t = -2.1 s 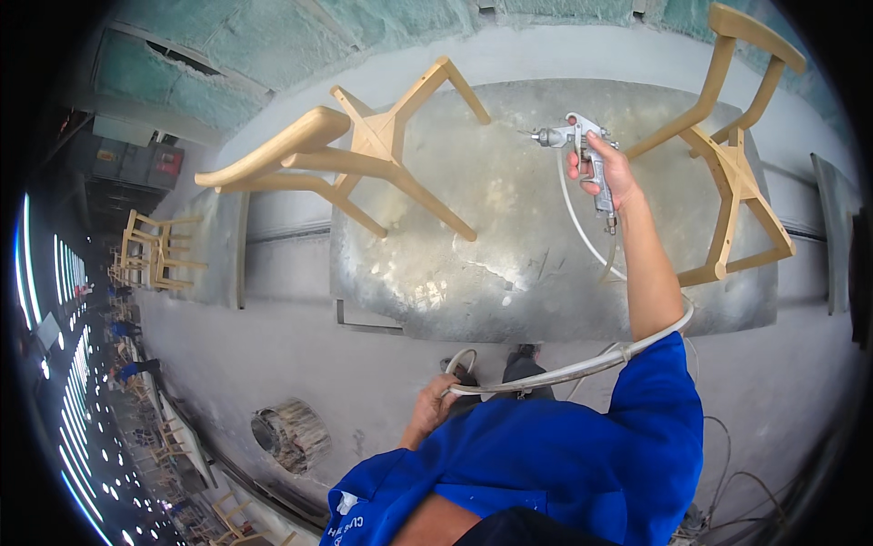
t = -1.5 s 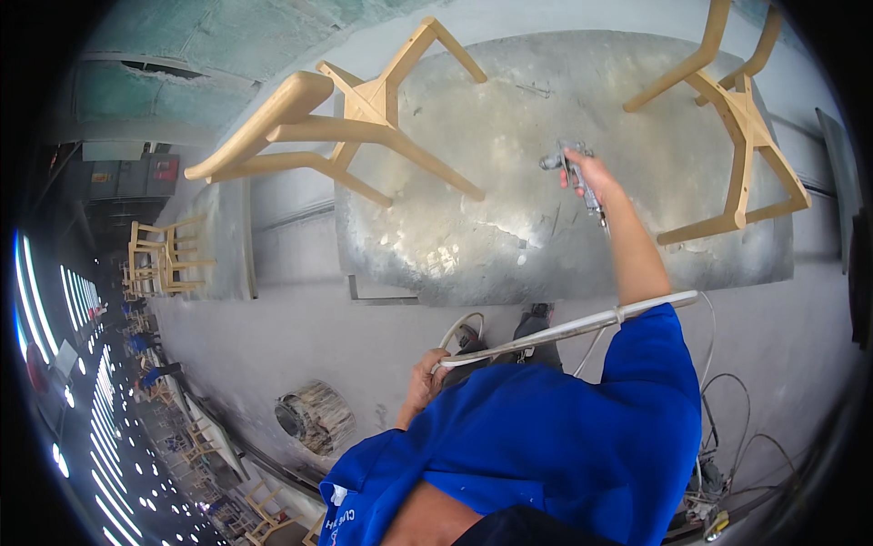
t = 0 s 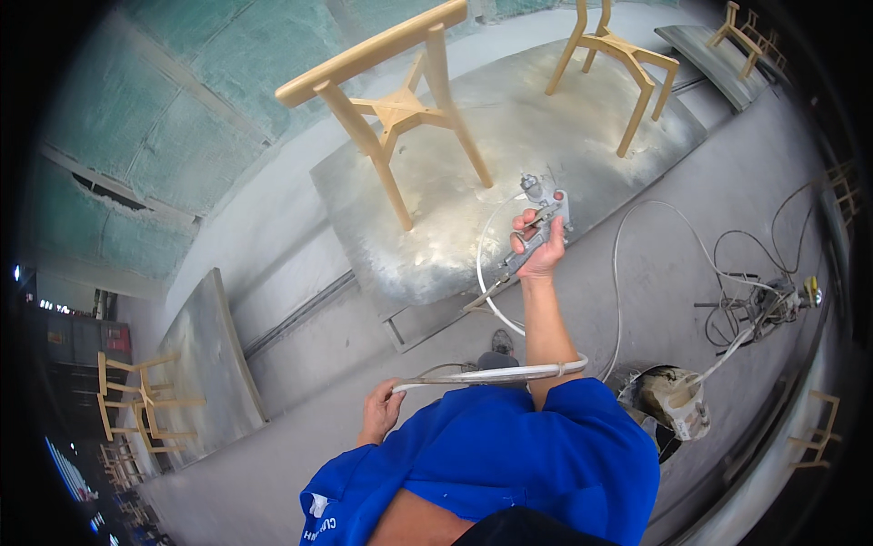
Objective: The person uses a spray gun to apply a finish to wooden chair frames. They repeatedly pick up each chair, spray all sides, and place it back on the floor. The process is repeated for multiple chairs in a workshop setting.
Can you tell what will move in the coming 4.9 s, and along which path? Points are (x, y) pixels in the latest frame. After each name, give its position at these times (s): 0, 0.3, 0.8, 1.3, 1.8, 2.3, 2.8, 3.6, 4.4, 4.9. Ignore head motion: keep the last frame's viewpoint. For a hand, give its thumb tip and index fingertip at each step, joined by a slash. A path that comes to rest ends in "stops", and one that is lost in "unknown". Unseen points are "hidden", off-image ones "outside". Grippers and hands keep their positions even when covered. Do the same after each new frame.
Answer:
silver spray gun: (543, 212) (519, 233) (498, 232) (476, 264) (484, 222) (478, 244) (463, 227) (365, 263) (172, 206) outside
white spray hose: (525, 373) (511, 342) (457, 378) (443, 372) (432, 353) (420, 393) (438, 363) (363, 343) (230, 403) (292, 358)
left hand: (403, 391)/(400, 381) (397, 397)/(395, 389) (348, 400)/(349, 394) (333, 385)/(334, 378) (338, 372)/(340, 362) (337, 369)/(342, 360) (322, 381)/(325, 371) (273, 343)/(277, 334) (258, 341)/(265, 331) (266, 354)/(272, 344)
right hand: (558, 217)/(550, 196) (522, 228)/(516, 229) (504, 232)/(494, 230) (476, 256)/(474, 260) (500, 224)/(500, 204) (496, 235)/(481, 223) (469, 217)/(460, 217) (367, 283)/(360, 254) (171, 211)/(181, 178) outside

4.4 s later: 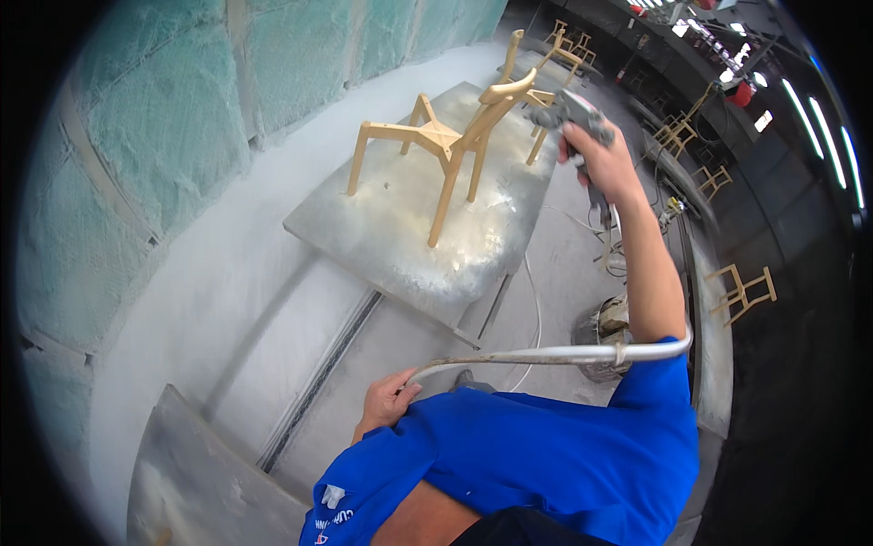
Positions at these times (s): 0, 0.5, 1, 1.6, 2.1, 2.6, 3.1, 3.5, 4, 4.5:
silver spray gun: (580, 126) (602, 64) (661, 186) (622, 208) (609, 194) (604, 185) (581, 159) (581, 144) (577, 142) (539, 136)
white spray hose: (587, 355) (600, 266) (664, 315) (671, 281) (633, 199) (654, 204) (628, 197) (624, 177) (642, 166) (600, 174)
wooden chair frame: (443, 141) (443, 141) (443, 141) (443, 141) (432, 138) (424, 159) (422, 215) (467, 207) (452, 156) (434, 140)
left hand: (417, 386)/(414, 372) (447, 386)/(441, 374) (547, 353)/(546, 338) (431, 300)/(426, 303) (352, 146)/(351, 137) (340, 166)/(338, 163) (385, 291)/(378, 289) (506, 294)/(506, 300) (490, 213)/(486, 224) (514, 188)/(504, 196)
right hand: (568, 129)/(563, 110) (594, 66)/(596, 52) (664, 190)/(650, 168) (620, 216)/(616, 199) (607, 195)/(607, 191) (601, 187)/(600, 182) (580, 163)/(574, 154) (579, 147)/(572, 140) (576, 144)/(567, 136) (540, 135)/(531, 130)

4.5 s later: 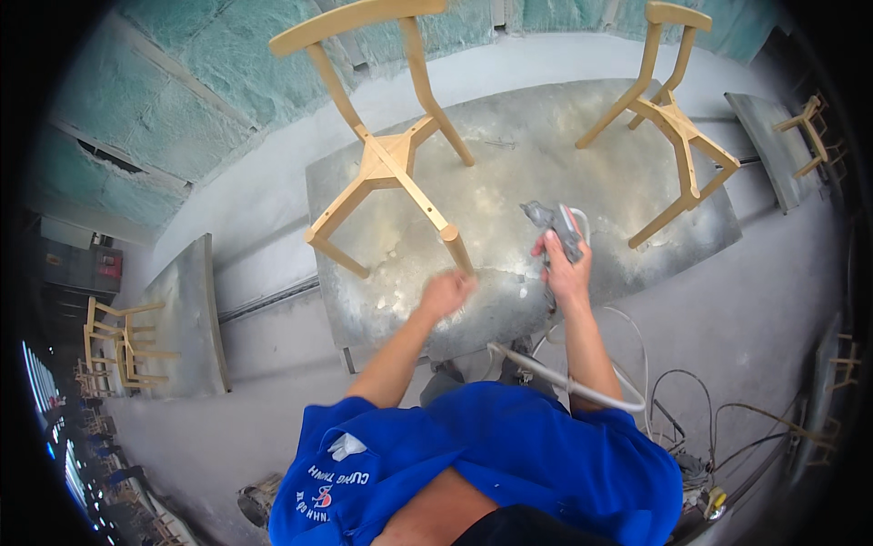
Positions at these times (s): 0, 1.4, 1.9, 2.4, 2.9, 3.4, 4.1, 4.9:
silver spray gun: (557, 232) (555, 192) (572, 190) (588, 177) (572, 286) (533, 385) (461, 399) (429, 324)
white spray hose: (593, 396) (567, 348) (586, 359) (599, 360) (558, 396) (432, 475) (369, 481) (370, 445)
left hand: (474, 283)/(465, 281) (467, 381)/(464, 373) (470, 384)/(469, 377) (471, 393)/(469, 387) (430, 409)/(429, 403) (354, 417)/(356, 414) (299, 431)/(301, 428) (295, 413)/(298, 413)
right hand: (547, 232)/(557, 210) (554, 177)/(544, 178) (568, 179)/(558, 179) (588, 168)/(569, 167) (567, 273)/(562, 281) (539, 385)/(543, 366) (464, 395)/(461, 386) (426, 320)/(429, 309)

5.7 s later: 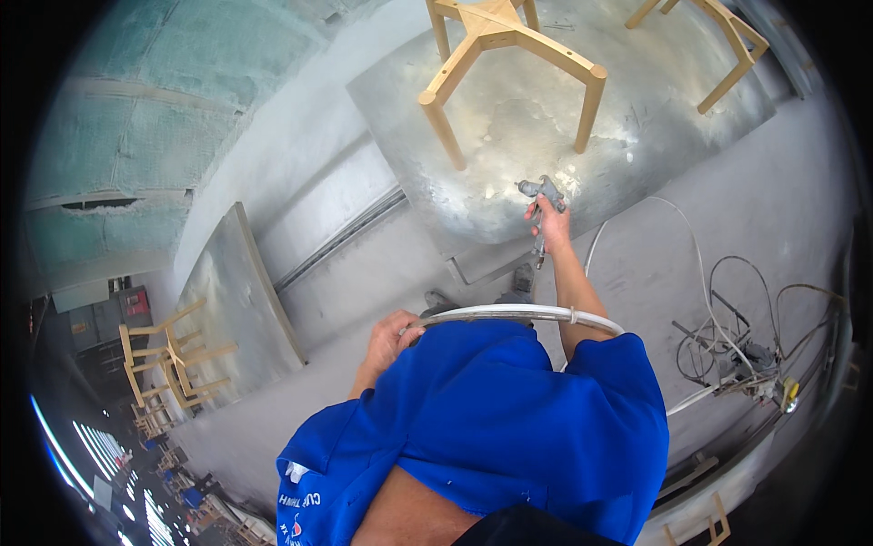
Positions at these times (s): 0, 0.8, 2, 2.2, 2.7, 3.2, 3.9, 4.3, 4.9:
silver spray gun: (543, 198) (418, 215) (375, 94) (386, 103) (397, 38) (436, 39) (677, 47) (679, 42) outside
white spray hose: (546, 313) (413, 344) (391, 276) (423, 247) (515, 285) (504, 311) (602, 236) (642, 253) (620, 188)
left hand: (424, 329)/(418, 324) (324, 293)/(324, 288) (302, 281)/(301, 278) (318, 277)/(316, 274) (395, 265)/(392, 260) (405, 270)/(403, 265) (434, 277)/(435, 278) (482, 303)/(482, 302) (496, 301)/(496, 297)
right hand: (538, 195)/(535, 195) (420, 241)/(412, 203) (384, 115)/(368, 89) (396, 117)/(379, 99) (424, 69)/(369, 39) (467, 55)/(412, 14) (670, 33)/(664, 32) (687, 35)/(676, 30) outside

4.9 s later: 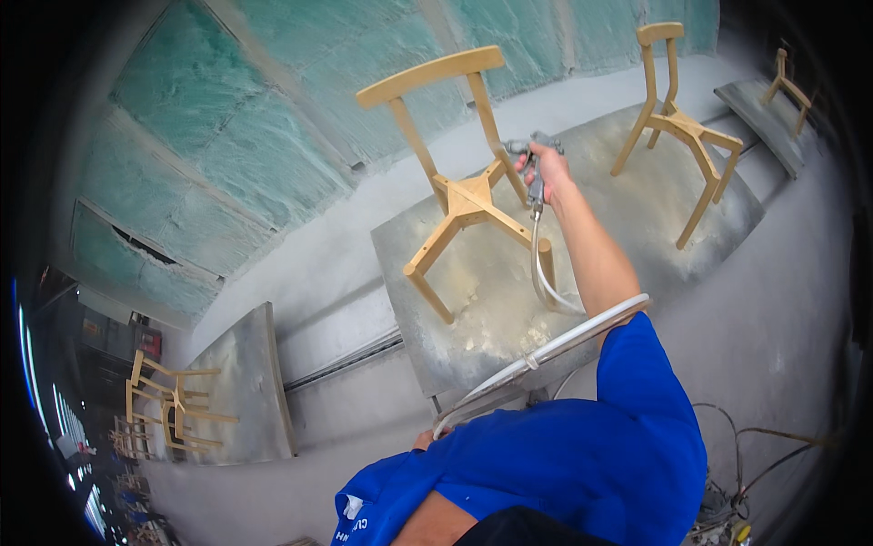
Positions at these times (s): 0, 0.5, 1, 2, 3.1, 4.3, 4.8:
silver spray gun: (536, 161) (306, 124) (522, 6) (512, 156) (576, 240) (604, 281) (480, 311)
white spray hose: (546, 354) (521, 334) (502, 406) (557, 421) (593, 370) (588, 439) (524, 488)
left hand: (444, 439)/(446, 437) (457, 408)/(460, 402) (430, 410)/(436, 404) (437, 424)/(443, 419) (505, 449)/(502, 443) (492, 449)/(493, 437) (426, 488)/(426, 475)
right hand: (529, 142)/(521, 148) (312, 136)/(307, 127) (491, 2)/(498, 6) (491, 155)/(501, 148) (571, 231)/(572, 228) (593, 287)/(603, 258) (467, 323)/(474, 287)

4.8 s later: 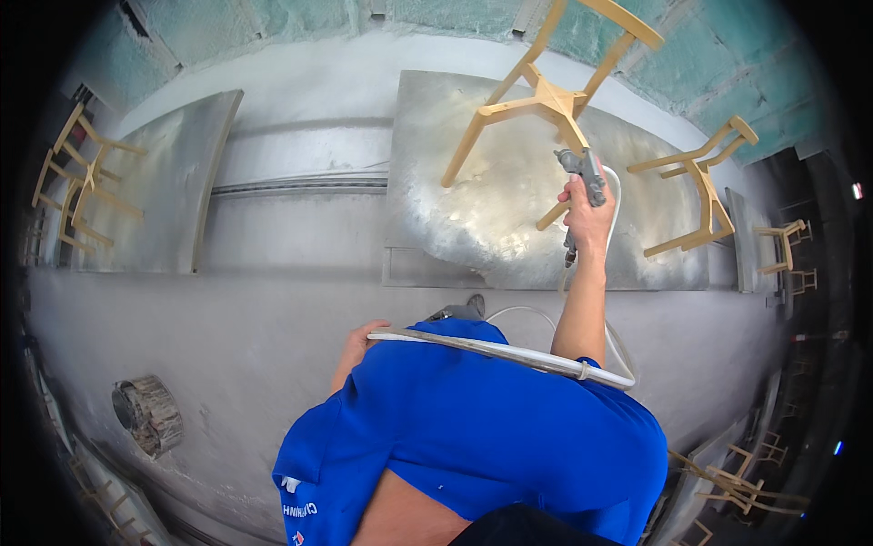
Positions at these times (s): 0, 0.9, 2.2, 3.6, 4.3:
silver spray gun: (584, 177) (566, 92) (133, 321) (100, 182) (89, 259)
white spray hose: (539, 359) (429, 305) (168, 274) (91, 262) (75, 304)
wooden chair frame: (91, 182) (91, 182) (91, 182) (91, 182) (105, 153)
left hand: (392, 341)/(391, 326) (298, 329)/(303, 321) (193, 375)/(194, 375) (109, 255)/(112, 252) (127, 150)/(123, 161)
right hand: (573, 178)/(586, 158) (551, 90)/(574, 73) (138, 327)/(131, 326) (98, 191)/(103, 168) (87, 261)/(94, 246)

